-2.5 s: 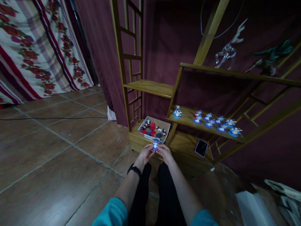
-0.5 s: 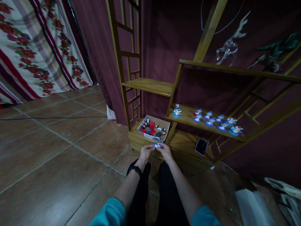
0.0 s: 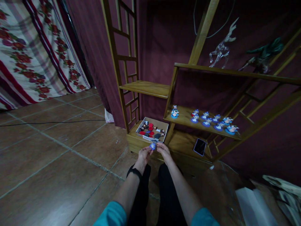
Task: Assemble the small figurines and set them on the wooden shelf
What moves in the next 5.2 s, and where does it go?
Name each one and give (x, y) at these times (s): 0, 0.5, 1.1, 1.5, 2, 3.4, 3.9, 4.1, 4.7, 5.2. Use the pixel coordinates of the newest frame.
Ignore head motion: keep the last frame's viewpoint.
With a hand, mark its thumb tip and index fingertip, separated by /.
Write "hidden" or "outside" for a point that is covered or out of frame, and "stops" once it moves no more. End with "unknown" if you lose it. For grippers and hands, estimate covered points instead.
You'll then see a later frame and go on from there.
small white and purple figurine on a round base: (153, 146) (156, 146) (155, 146) (156, 147) (157, 147) (185, 108) (183, 109) stops
right hand: (157, 148)/(158, 144) (157, 146)/(157, 144) (156, 147)/(156, 143) (156, 146)/(156, 142) (157, 147)/(157, 143) (186, 108)/(185, 106) stops

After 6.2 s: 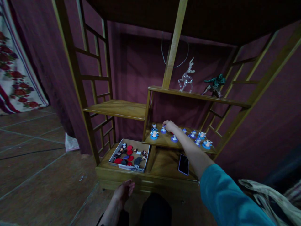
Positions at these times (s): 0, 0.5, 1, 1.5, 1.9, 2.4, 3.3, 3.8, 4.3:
round purple figurine base: (126, 157) (126, 157) (126, 157) (126, 157) (126, 157) (125, 158) (118, 152) (108, 152) (107, 153)
left hand: (132, 182)/(131, 180) (132, 182)/(131, 180) (128, 183)/(127, 181) (113, 163)/(112, 160) (112, 156)/(110, 153) (110, 152)/(108, 149) (119, 152)/(118, 151) (109, 152)/(107, 152) (107, 152)/(106, 152)
right hand: (165, 129)/(162, 127) (165, 129)/(162, 127) (165, 128)/(162, 124) (134, 169)/(131, 170) (130, 155)/(128, 156) (126, 159)/(127, 158) (125, 147)/(125, 149) unknown

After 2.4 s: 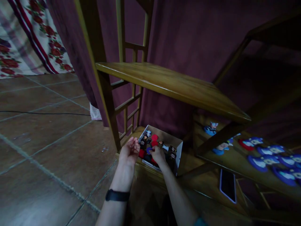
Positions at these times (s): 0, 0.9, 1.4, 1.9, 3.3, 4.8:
round purple figurine base: (150, 150) (144, 145) (132, 142) (131, 142) (154, 148) (158, 150)
small white figurine with purple hat: (149, 134) (149, 134) (151, 134) (153, 134) (162, 148) (163, 149)
left hand: (135, 143)/(133, 138) (146, 144)/(144, 143) (133, 141)/(131, 141) (132, 142)/(130, 141) (151, 145)/(152, 145) (157, 145)/(157, 149)
right hand: (151, 151)/(152, 150) (154, 140)/(153, 141) unknown

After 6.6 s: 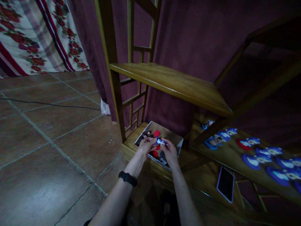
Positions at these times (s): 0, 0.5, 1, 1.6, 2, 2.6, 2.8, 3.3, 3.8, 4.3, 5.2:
round purple figurine base: (158, 141) (158, 141) (158, 141) (156, 140) (158, 142) hidden hidden hidden hidden (160, 152) (162, 151)
small white figurine with purple hat: (162, 142) (162, 142) (162, 142) (163, 141) (165, 142) (166, 149) (167, 153) (169, 158) (169, 160) (167, 153) (167, 151)
left hand: (157, 139)/(155, 140) (160, 141)/(158, 140) (160, 140)/(157, 140) (156, 140)/(155, 140) (158, 146)/(160, 143) (163, 151)/(164, 148) (163, 154)/(164, 151) (163, 159)/(164, 157) (163, 160)/(166, 158) (160, 152)/(158, 151) (162, 150)/(160, 150)
right hand: (162, 144)/(162, 139) (162, 145)/(162, 140) (162, 145)/(162, 140) (165, 143)/(165, 140) (167, 144)/(167, 143) (167, 148)/(166, 147) (167, 150)/(167, 150) (168, 156)/(168, 156) (171, 161)/(172, 157) (169, 155)/(170, 151) (166, 152)/(167, 147)

